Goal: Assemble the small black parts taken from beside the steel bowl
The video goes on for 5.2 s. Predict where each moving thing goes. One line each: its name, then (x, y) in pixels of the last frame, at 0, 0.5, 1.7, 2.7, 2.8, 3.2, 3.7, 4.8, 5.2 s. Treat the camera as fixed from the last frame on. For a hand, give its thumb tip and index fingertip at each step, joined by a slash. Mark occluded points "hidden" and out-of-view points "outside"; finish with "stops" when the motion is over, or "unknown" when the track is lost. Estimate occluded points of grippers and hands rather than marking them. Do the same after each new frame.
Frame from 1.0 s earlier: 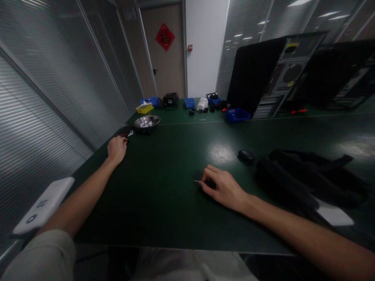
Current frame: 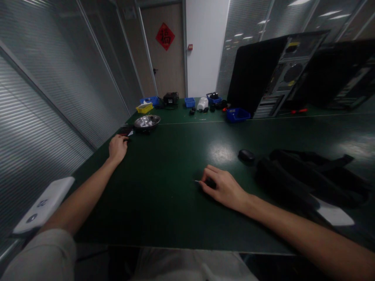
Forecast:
left hand: (126, 141)/(128, 139) (131, 141)/(132, 139) (190, 181)/(197, 176) (191, 182)/(197, 178) (191, 182)/(197, 178) (191, 179)/(198, 176) (188, 173)/(192, 170) (178, 166)/(183, 160) (136, 142)/(138, 138)

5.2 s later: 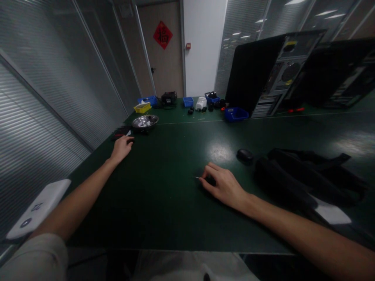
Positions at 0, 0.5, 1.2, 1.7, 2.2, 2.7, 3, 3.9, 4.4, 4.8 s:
left hand: (134, 143)/(136, 138) (131, 142)/(132, 139) (129, 141)/(132, 139) (129, 141)/(130, 140) (141, 143)/(142, 142) (191, 183)/(194, 177) stops

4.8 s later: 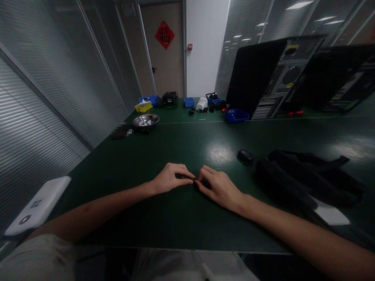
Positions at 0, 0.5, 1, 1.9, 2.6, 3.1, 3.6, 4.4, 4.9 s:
left hand: (192, 183)/(196, 179) (192, 181)/(195, 176) (192, 181)/(195, 178) (191, 182)/(199, 177) (175, 160)/(180, 155) (150, 135)/(151, 132) (147, 132)/(149, 130) (144, 132)/(146, 131) (144, 131)/(145, 131)

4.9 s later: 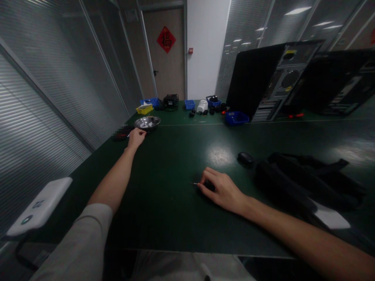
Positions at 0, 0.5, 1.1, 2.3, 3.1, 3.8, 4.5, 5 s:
left hand: (145, 133)/(146, 133) (152, 135)/(155, 134) (152, 136)/(154, 134) (144, 142)/(145, 141) (147, 141)/(146, 140) (190, 178)/(192, 178) (190, 188)/(193, 182) (191, 188)/(194, 184)

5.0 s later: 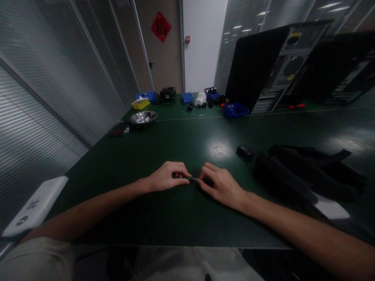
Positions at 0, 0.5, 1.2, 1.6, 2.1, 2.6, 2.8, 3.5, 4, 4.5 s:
left hand: (189, 184)/(192, 179) (192, 186)/(196, 180) (188, 176)/(194, 170) (191, 183)/(192, 178) (182, 165)/(186, 159) (110, 146)/(109, 143) (99, 147)/(97, 145) (94, 144)/(94, 144) stops

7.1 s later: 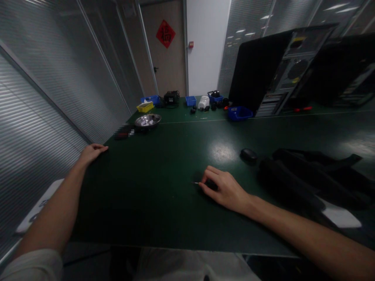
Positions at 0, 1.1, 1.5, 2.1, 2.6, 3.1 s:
left hand: (109, 148)/(104, 149) (192, 178)/(197, 175) (191, 187)/(193, 182) (191, 188)/(193, 185) (191, 188)/(194, 183) (192, 189)/(196, 184)

